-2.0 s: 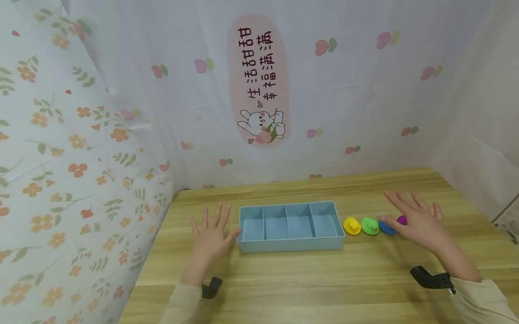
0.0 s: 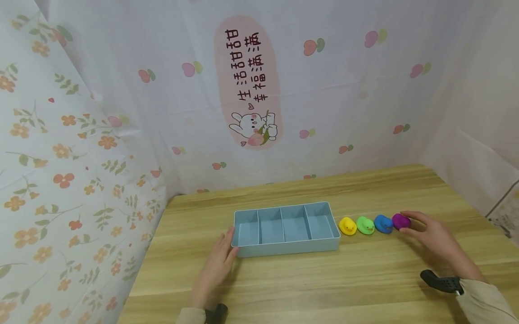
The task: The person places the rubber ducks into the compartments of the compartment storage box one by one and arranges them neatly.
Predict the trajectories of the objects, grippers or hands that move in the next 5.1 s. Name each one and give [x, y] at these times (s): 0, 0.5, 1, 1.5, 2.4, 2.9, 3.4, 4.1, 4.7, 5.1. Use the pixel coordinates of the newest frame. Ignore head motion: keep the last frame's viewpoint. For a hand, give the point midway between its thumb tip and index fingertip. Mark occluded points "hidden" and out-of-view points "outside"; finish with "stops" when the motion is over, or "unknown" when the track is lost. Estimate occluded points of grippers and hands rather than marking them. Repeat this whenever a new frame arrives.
purple rubber duck: [401, 221] [401, 221] [401, 220] [402, 218] [402, 216] [395, 214] [381, 206] [364, 206] [347, 203] [336, 203]
right hand: [405, 220] [405, 222] [404, 221] [406, 219] [408, 218] [401, 215] [386, 208] [368, 206] [352, 204] [340, 203]

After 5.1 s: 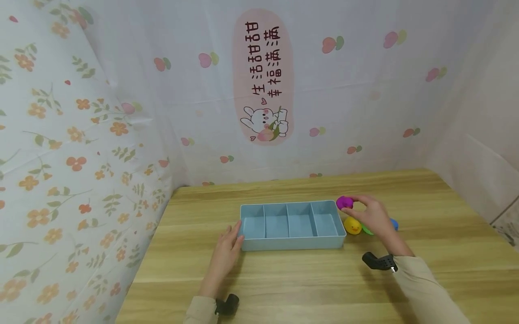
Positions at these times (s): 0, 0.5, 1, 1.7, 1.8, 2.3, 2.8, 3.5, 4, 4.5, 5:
purple rubber duck: [345, 203] [337, 204] [330, 204] [318, 204] [317, 204] [309, 204] [301, 205] [288, 206] [275, 206] [261, 211] [252, 214]
right hand: [348, 204] [340, 205] [333, 204] [321, 205] [319, 206] [312, 205] [302, 207] [290, 208] [275, 209] [261, 215] [252, 217]

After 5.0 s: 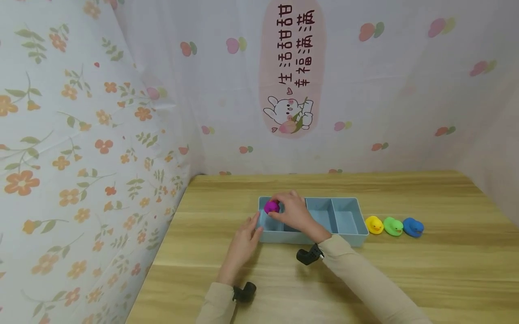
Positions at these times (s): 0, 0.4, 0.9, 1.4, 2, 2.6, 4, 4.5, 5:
purple rubber duck: [272, 207] [270, 213] [268, 218] [268, 219] [268, 220] stops
right hand: [271, 210] [271, 217] [270, 222] [271, 221] [271, 222] [274, 215] [297, 210] [308, 210] [317, 210]

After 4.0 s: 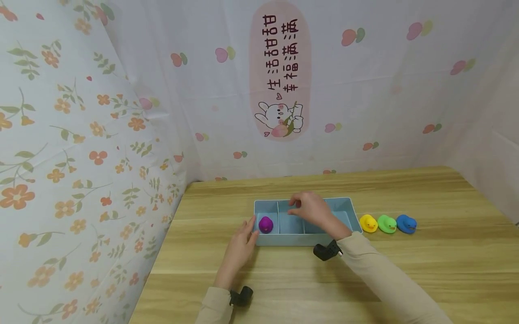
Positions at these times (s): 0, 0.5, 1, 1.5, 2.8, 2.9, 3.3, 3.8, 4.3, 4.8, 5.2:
right hand: [291, 212] [301, 211] [311, 211] [320, 211] [341, 211] [343, 210] [350, 210] [362, 210] [373, 211] [385, 211] [396, 211]

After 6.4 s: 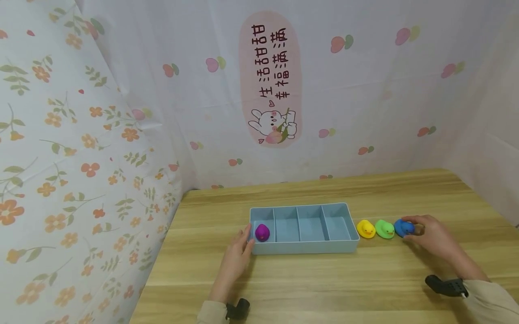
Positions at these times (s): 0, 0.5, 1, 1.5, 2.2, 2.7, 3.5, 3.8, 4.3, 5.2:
blue rubber duck: [404, 228] [404, 228] [404, 228] [402, 222] [395, 219] [387, 214] [367, 209] [360, 209] [352, 209] [340, 213]
right hand: [406, 230] [405, 230] [407, 229] [404, 223] [399, 219] [390, 214] [371, 210] [363, 209] [355, 210] [344, 213]

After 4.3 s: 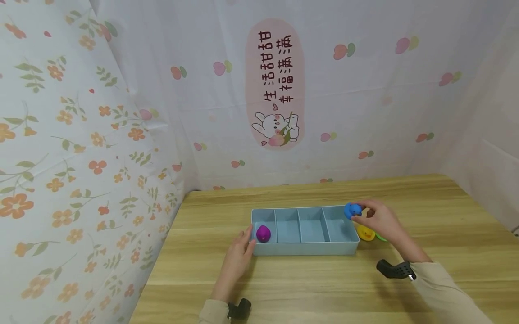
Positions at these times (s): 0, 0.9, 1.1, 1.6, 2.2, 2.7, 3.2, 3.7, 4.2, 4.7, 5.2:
blue rubber duck: [353, 211] [341, 214] [339, 214] [332, 216] [325, 217] [318, 217] [307, 217] [299, 216] [289, 221] [285, 227] [285, 231]
right hand: [355, 212] [344, 215] [341, 216] [335, 218] [328, 220] [320, 219] [310, 220] [301, 219] [290, 223] [288, 230] [288, 232]

